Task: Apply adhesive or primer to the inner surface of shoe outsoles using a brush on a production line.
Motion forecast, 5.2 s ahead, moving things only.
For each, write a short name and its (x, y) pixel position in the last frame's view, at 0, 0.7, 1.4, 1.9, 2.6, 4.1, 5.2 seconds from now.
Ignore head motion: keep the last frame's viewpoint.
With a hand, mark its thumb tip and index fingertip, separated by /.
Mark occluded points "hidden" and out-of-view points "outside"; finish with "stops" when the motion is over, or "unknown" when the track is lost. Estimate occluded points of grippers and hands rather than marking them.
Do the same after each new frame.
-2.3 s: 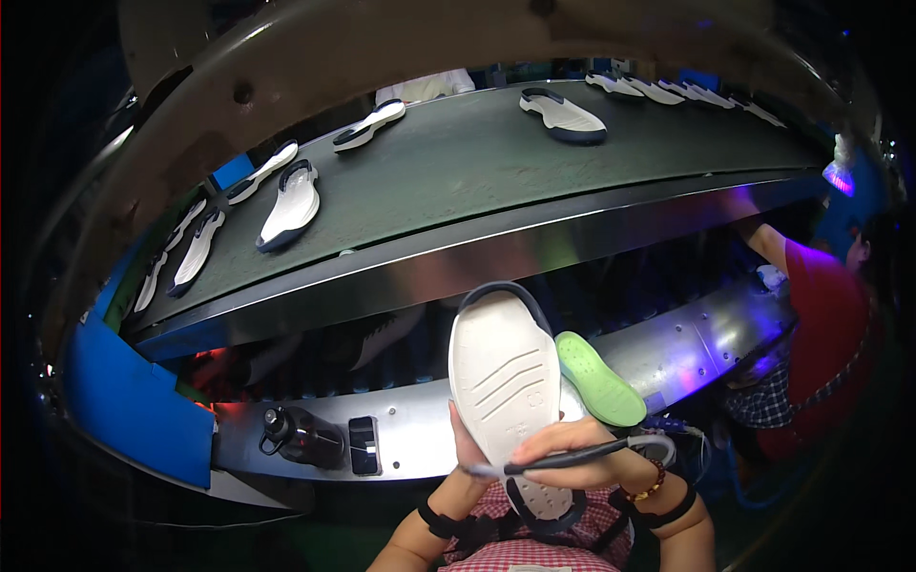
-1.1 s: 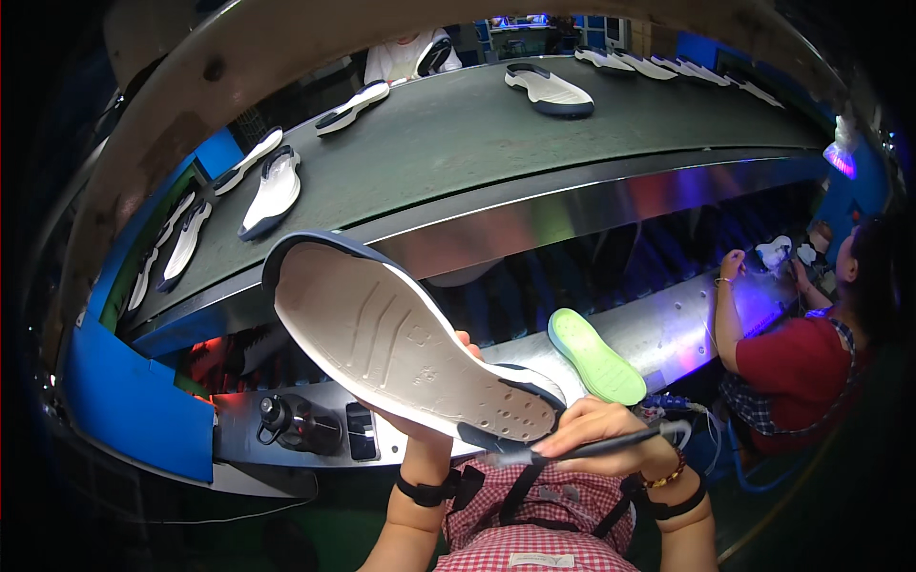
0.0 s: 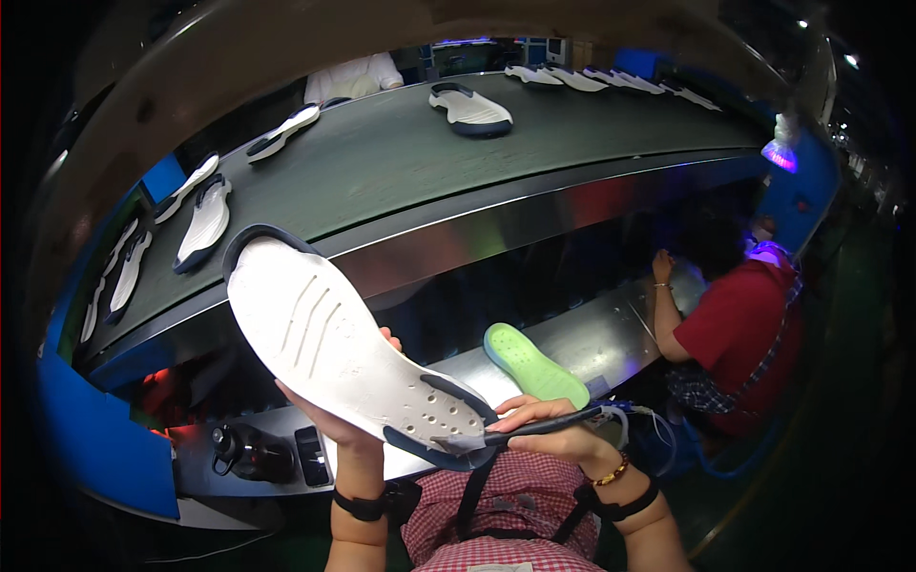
white and navy shoe outsole: (351, 357) (465, 298) (511, 400) (500, 408) (473, 415) (428, 401) (378, 386)
black-handled glue brush with tube: (522, 430) (527, 456) (550, 464) (566, 446) (566, 441) (508, 485) (545, 451)
left hand: (273, 379)/(341, 315) (408, 406)/(458, 370) (466, 421)/(499, 417) (388, 452)/(449, 464) (364, 425)/(426, 433) (358, 395)/(420, 364) (293, 415)/(372, 329)
right hand: (512, 451)/(498, 433) (514, 475)/(492, 460) (546, 481)/(522, 479) (560, 461)/(535, 454) (560, 455)/(542, 447) (498, 485)/(491, 475) (530, 468)/(513, 457)

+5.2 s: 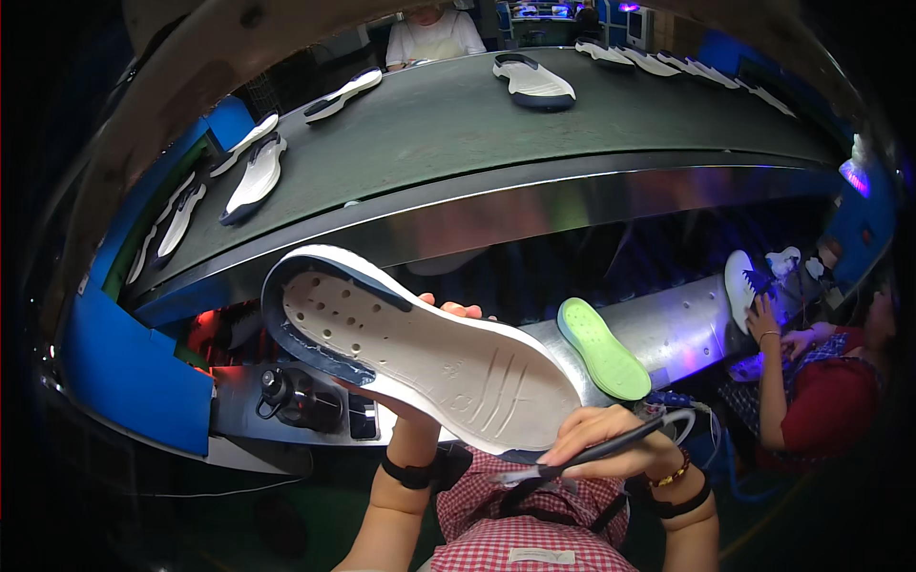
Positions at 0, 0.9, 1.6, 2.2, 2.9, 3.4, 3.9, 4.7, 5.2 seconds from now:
white and navy shoe outsole: (426, 357) (465, 274) (527, 279) (597, 342) (586, 390) (586, 388) (569, 381) (573, 363) (411, 117)
black-handled glue brush with tube: (590, 453) (601, 406) (572, 416) (600, 440) (625, 452) (649, 421) (662, 396) (602, 446) (670, 374)
left hand: (332, 376)/(428, 295) (351, 308)/(414, 253) (456, 351)/(521, 327) (521, 358)/(562, 366) (551, 378)/(566, 396) (536, 386)/(547, 403) (514, 379)/(538, 394) (521, 367)/(555, 376) (375, 180)/(424, 146)
right hand: (569, 468)/(556, 454) (603, 420)/(593, 404) (556, 432)/(546, 411) (580, 459)/(567, 443) (630, 455)/(601, 456) (653, 425)/(629, 427) (656, 418)/(638, 403) (590, 456)/(581, 437) (694, 382)/(679, 368)

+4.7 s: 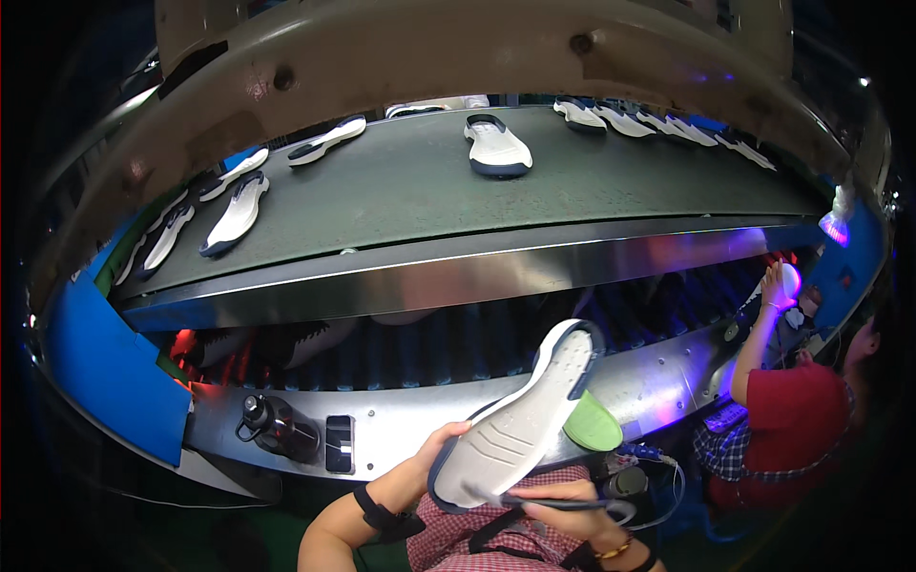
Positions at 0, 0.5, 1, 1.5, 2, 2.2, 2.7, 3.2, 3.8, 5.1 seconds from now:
white and navy shoe outsole: (518, 422) (375, 179) stops
white and navy shoe outsole: (497, 146) (497, 146) (495, 154) (533, 205) (521, 213) (518, 256) (528, 401) (533, 435) (540, 439) (520, 401)
black-handled glue brush with tube: (541, 502) (618, 434) (627, 437) (636, 434) (644, 424) (661, 421) (644, 424) (581, 389) (566, 376) (577, 463)
left hand: (468, 423)/(503, 433) (339, 236)/(388, 205) (515, 212)/(492, 165) (510, 261)/(502, 261) (504, 282)/(510, 253) (466, 375)/(498, 319) (468, 399)/(546, 386) (477, 400)/(542, 399) (485, 401)/(540, 395) (437, 390)/(526, 358)
right hand: (528, 511)/(521, 492) (643, 443)/(627, 429) (643, 440)/(634, 436) (649, 436)/(641, 432) (664, 427)/(653, 416) (681, 428)/(675, 415) (652, 438)/(654, 415) (569, 393)/(564, 378) (550, 380)/(547, 366) (558, 471)/(549, 455)

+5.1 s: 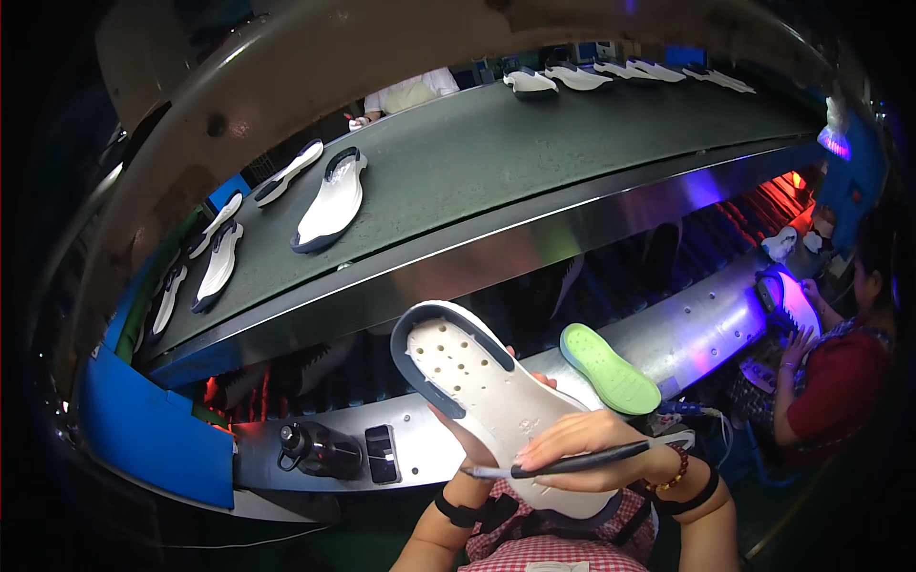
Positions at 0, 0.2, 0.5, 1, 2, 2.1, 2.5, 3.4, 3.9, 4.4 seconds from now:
white and navy shoe outsole: (501, 405) (489, 396) (469, 393) (450, 390) (454, 367) (454, 364) (497, 321) (524, 301) (608, 349) (613, 391)
black-handled glue brush with tube: (565, 463) (566, 439) (576, 447) (612, 437) (628, 414) (628, 413) (602, 436) (617, 461) (614, 471) (647, 459)
left hand: (423, 401)/(510, 353) (412, 401)/(488, 340) (383, 409)/(443, 333) (363, 413)/(410, 322) (353, 395)/(416, 301) (351, 387)/(415, 296) (453, 422)/(512, 366) (461, 401)/(524, 364) (533, 392)/(567, 389) (554, 392)/(586, 402)
right hand: (547, 473)/(534, 458) (551, 447)/(540, 430) (556, 466)/(544, 448) (591, 454)/(581, 438) (623, 431)/(613, 413) (623, 429)/(614, 412) (599, 445)/(590, 429) (601, 472)/(585, 458) (611, 483)/(595, 472) (641, 478)/(620, 475)

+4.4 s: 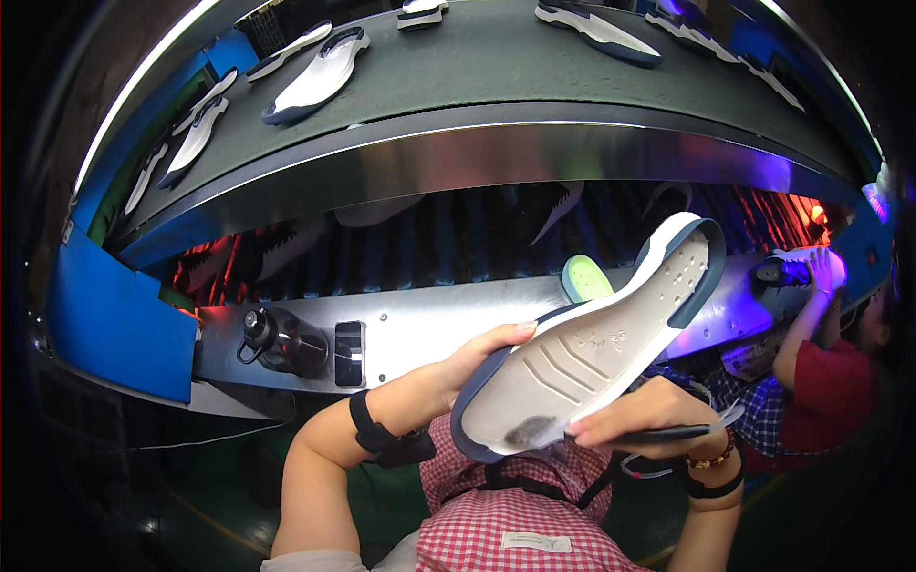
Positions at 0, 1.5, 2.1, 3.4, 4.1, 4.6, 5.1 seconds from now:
white and navy shoe outsole: (594, 343) (497, 329) (507, 342) (529, 307) (451, 258) (439, 249) (441, 242)
black-handled glue brush with tube: (615, 435) (580, 355) (551, 326) (561, 354) (587, 402) (599, 383) (635, 373)
left hand: (529, 326)/(560, 347) (499, 318)/(535, 325) (447, 318)/(509, 311) (451, 286)/(527, 268) (373, 283)/(482, 232) (354, 284)/(456, 212) (350, 266)/(439, 199)
right hand: (603, 454)/(582, 445) (573, 369)/(565, 350) (539, 331)/(536, 319) (549, 358)/(543, 339) (563, 411)/(555, 391) (584, 397)/(577, 377) (617, 390)/(611, 366)

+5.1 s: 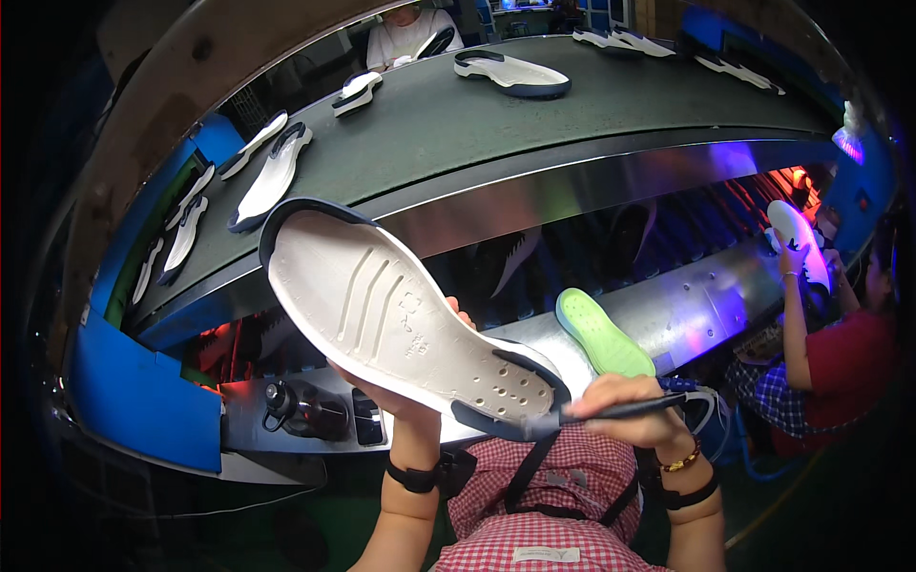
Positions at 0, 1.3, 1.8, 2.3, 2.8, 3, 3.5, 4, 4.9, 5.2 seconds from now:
white and navy shoe outsole: (404, 326) (593, 318) (579, 380) (570, 389) (565, 379) (559, 373) (542, 368) (573, 357) (579, 337) (538, 220)
black-handled glue brush with tube: (601, 413) (601, 439) (626, 452) (633, 446) (650, 411) (666, 390) (680, 380) (661, 311) (634, 389) (713, 345)
left hand: (331, 358)/(397, 288) (526, 377)/(562, 365) (526, 385)/(563, 400) (517, 392)/(547, 405) (463, 396)/(490, 397) (452, 399)/(483, 396) (434, 391)/(464, 386) (498, 362)/(544, 364) (510, 351)/(553, 353) (450, 274)/(514, 258)
right hand: (587, 431)/(575, 411) (592, 456)/(573, 446) (622, 467)/(593, 464) (638, 454)/(616, 454) (644, 426)/(632, 417) (661, 405)/(647, 392) (674, 396)/(659, 382) (657, 314)/(656, 300) (612, 377)/(610, 360) (738, 354)/(728, 334)

